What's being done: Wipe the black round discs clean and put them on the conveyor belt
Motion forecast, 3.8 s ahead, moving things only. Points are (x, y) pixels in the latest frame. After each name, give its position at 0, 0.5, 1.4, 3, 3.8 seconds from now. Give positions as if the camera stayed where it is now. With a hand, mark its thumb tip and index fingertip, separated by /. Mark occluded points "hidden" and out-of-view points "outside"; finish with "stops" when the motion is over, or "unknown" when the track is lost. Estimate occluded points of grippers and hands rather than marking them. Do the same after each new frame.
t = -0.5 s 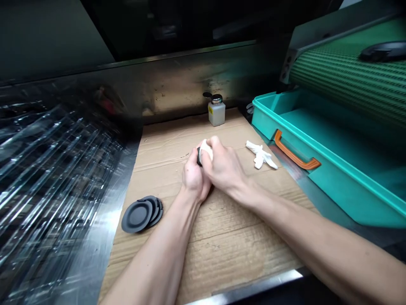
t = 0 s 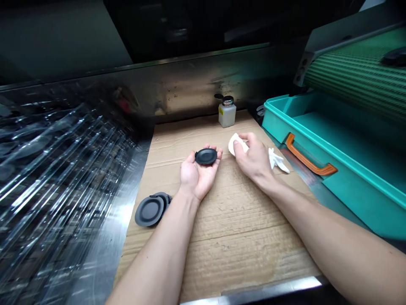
black round disc: (206, 156) (206, 159) (211, 163) (220, 168) (219, 168)
white half-round sponge pad: (237, 144) (231, 150) hidden hidden hidden
white twisted cloth: (277, 160) (277, 160) (277, 160) (227, 164) (228, 165)
left hand: (194, 152)/(207, 145) (195, 151)/(213, 149) (198, 146)/(222, 150) (205, 149)/(224, 162) (207, 149)/(226, 159)
right hand: (234, 142)/(236, 137) (231, 149)/(232, 145) (230, 152)/(232, 150) (222, 159)/(218, 162) (223, 155)/(220, 159)

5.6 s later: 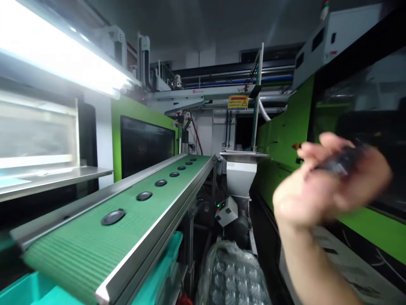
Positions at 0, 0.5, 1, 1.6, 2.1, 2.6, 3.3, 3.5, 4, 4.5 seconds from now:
right hand: (269, 153)/(287, 125) (271, 160)/(272, 154) unknown

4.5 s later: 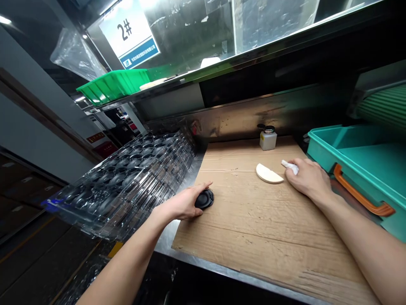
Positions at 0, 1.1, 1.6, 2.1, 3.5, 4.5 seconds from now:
black round disc: (202, 200) (214, 188) (245, 172) (246, 172) (242, 171) (241, 171)
white half-round sponge pad: (269, 175) (269, 175) (269, 175) (269, 175) (250, 171) (276, 163)
white twisted cloth: (291, 167) (291, 167) (287, 160) (280, 165) (298, 171) (298, 171)
left hand: (201, 210)/(213, 183) (199, 178)/(225, 176) (251, 169)/(247, 165) (239, 167)/(250, 166) (240, 168)/(246, 165) (236, 168)/(244, 164)
right hand: (290, 168)/(290, 164) (288, 165)/(289, 163) (283, 160)/(282, 154) (276, 165)/(275, 160) (254, 177)/(250, 169) (268, 166)/(269, 157)

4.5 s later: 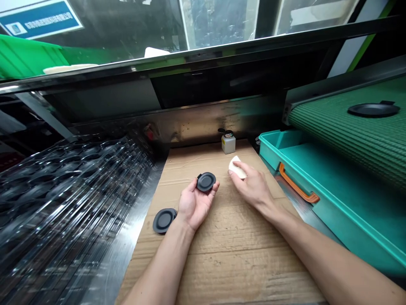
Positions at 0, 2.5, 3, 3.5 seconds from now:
black round disc: (373, 109) (373, 109) (373, 109) (386, 96)
white half-round sponge pad: (237, 168) hidden (231, 186) hidden

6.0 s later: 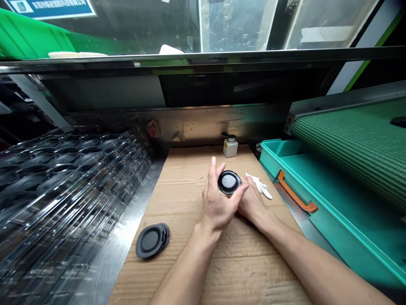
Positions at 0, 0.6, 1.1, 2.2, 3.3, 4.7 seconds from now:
black round disc: (229, 181) (216, 186) (219, 186) (214, 190) (213, 182) (143, 245)
white half-round sponge pad: hidden (222, 189) (230, 189) (221, 187) (234, 182) (229, 188)
left hand: (236, 185)/(212, 160) (211, 175)/(223, 174) (215, 177)/(227, 178) (217, 179)/(227, 179) (206, 175)/(224, 175) (153, 233)/(155, 226)

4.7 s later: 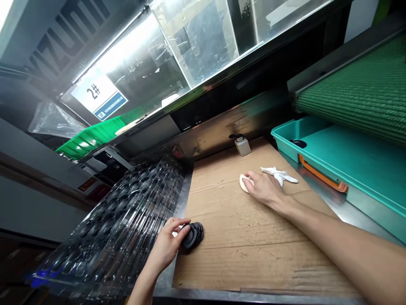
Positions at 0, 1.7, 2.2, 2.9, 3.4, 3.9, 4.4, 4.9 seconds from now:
black round disc: (298, 143) (298, 143) (298, 137) (257, 134) (234, 175) (235, 178) (236, 176) (238, 176)
white half-round sponge pad: (246, 183) (245, 177) (245, 176) (244, 175) (242, 172) (232, 183) (235, 179) (244, 178)
right hand: (246, 179)/(247, 178) (245, 175)/(249, 176) (243, 178)/(245, 177) (246, 176)/(248, 175) (244, 170)/(243, 162) (235, 178)/(237, 168) (237, 172)/(241, 162) (241, 175)/(238, 171)

